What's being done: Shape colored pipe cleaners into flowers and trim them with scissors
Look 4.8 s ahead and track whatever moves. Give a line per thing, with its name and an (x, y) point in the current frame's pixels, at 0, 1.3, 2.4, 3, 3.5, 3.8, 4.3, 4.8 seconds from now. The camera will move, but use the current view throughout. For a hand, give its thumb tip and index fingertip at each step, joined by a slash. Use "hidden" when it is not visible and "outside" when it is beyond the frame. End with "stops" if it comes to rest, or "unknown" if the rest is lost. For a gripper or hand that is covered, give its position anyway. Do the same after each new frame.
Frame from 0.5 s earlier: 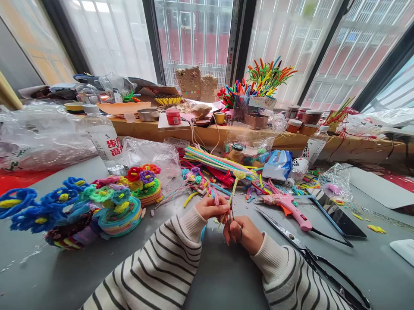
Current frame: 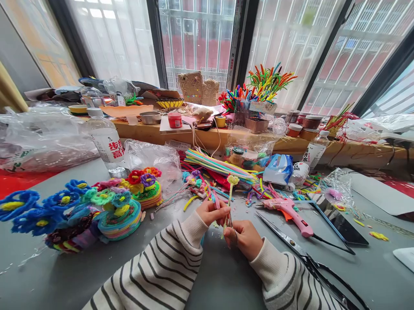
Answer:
right hand: (225, 229)/(229, 249) (226, 228)/(233, 254) (227, 230)/(231, 254) (235, 230)/(224, 254) (226, 229)/(235, 254) (234, 229)/(224, 253) (225, 230)/(232, 255) (224, 228)/(232, 254)

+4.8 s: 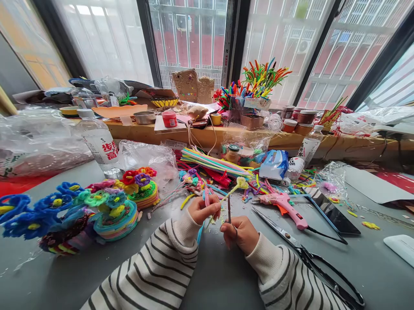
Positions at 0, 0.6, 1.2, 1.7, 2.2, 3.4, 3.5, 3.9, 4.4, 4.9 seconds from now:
yellow pipe cleaner flower: (232, 192) (220, 186) (234, 194) (233, 193) (233, 194) stops
pink and blue pipe cleaners: (206, 199) (205, 196) (214, 203) (209, 199) (214, 205) (215, 206) (214, 205) (211, 203) (216, 206) (216, 206)
left hand: (222, 205)/(217, 216) (219, 198)/(216, 210) (228, 213)/(221, 223) (225, 208)/(219, 220) (228, 215)/(219, 225) (230, 217)/(220, 226) (229, 215)/(220, 224) (228, 212)/(220, 223) (231, 218)/(222, 228) (231, 218)/(221, 227)
right hand: (219, 224)/(228, 249) (225, 222)/(221, 247) (231, 221)/(218, 243) (225, 220)/(224, 248) (230, 223)/(222, 245) (230, 221)/(228, 245) (226, 221)/(231, 245) (234, 219)/(221, 245) (231, 219)/(225, 243) (231, 219)/(224, 247)

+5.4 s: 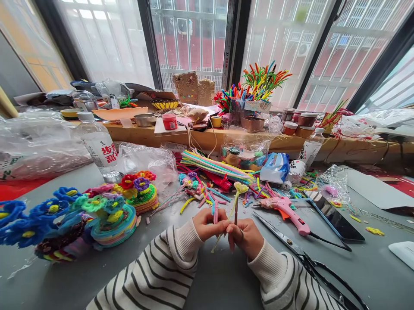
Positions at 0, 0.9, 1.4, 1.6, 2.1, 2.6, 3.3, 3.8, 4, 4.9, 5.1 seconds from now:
yellow pipe cleaner flower: (235, 201) (236, 200) (222, 188) (220, 189) (222, 192) (223, 191) (229, 197) (223, 192) (227, 197) stops
small metal scissors: (236, 216) (237, 215) (239, 213) (234, 220) (226, 229) (231, 215) (226, 225) (228, 218) (225, 224) stops
pink and blue pipe cleaners: (215, 211) (213, 209) (208, 201) (205, 200) (210, 203) (205, 199) (208, 204) (206, 200) (208, 201) stops
left hand: (231, 224)/(221, 232) (229, 219)/(223, 230) (224, 207)/(226, 215) (224, 206)/(225, 210) (225, 216)/(226, 222) (223, 210)/(223, 208) (227, 214)/(222, 219) (223, 210)/(219, 213) (224, 214)/(219, 215) stops
right hand: (227, 225)/(231, 253) (227, 222)/(233, 251) (228, 219)/(224, 244) (225, 230)/(221, 253) (221, 244)/(214, 261) (235, 225)/(220, 237) (228, 232)/(220, 247) (229, 227)/(223, 247) (230, 233)/(221, 252) (228, 232)/(220, 253) (226, 232)/(222, 253)

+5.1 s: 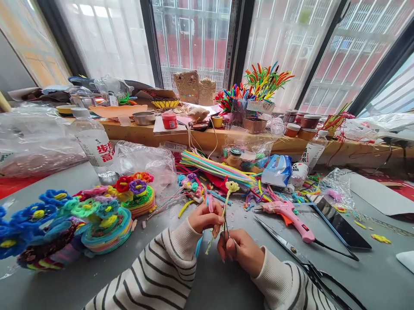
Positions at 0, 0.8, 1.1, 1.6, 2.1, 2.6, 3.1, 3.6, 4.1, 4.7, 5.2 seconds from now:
right hand: (228, 240)/(224, 262) (229, 238)/(227, 263) (228, 239)/(226, 264) (226, 233)/(231, 260) (230, 232)/(220, 260) (228, 240)/(227, 263) (225, 243)/(222, 265) (225, 238)/(226, 265) stops

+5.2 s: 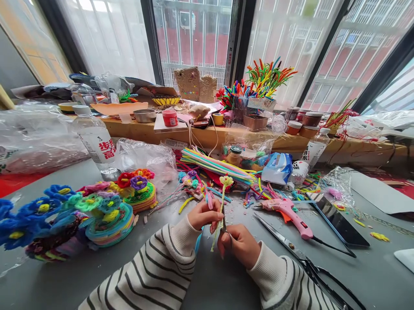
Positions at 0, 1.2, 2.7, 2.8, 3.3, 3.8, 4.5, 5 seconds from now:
small metal scissors: (224, 224) (229, 217) (227, 224) (227, 224) (230, 218) (227, 221) (226, 222) (225, 227)
right hand: (223, 234)/(222, 259) (230, 226)/(226, 251) (228, 232)/(228, 258) (228, 234)/(228, 259) (233, 227)/(226, 252) (227, 229)/(225, 253) (232, 231)/(222, 255) (222, 235)/(225, 258)

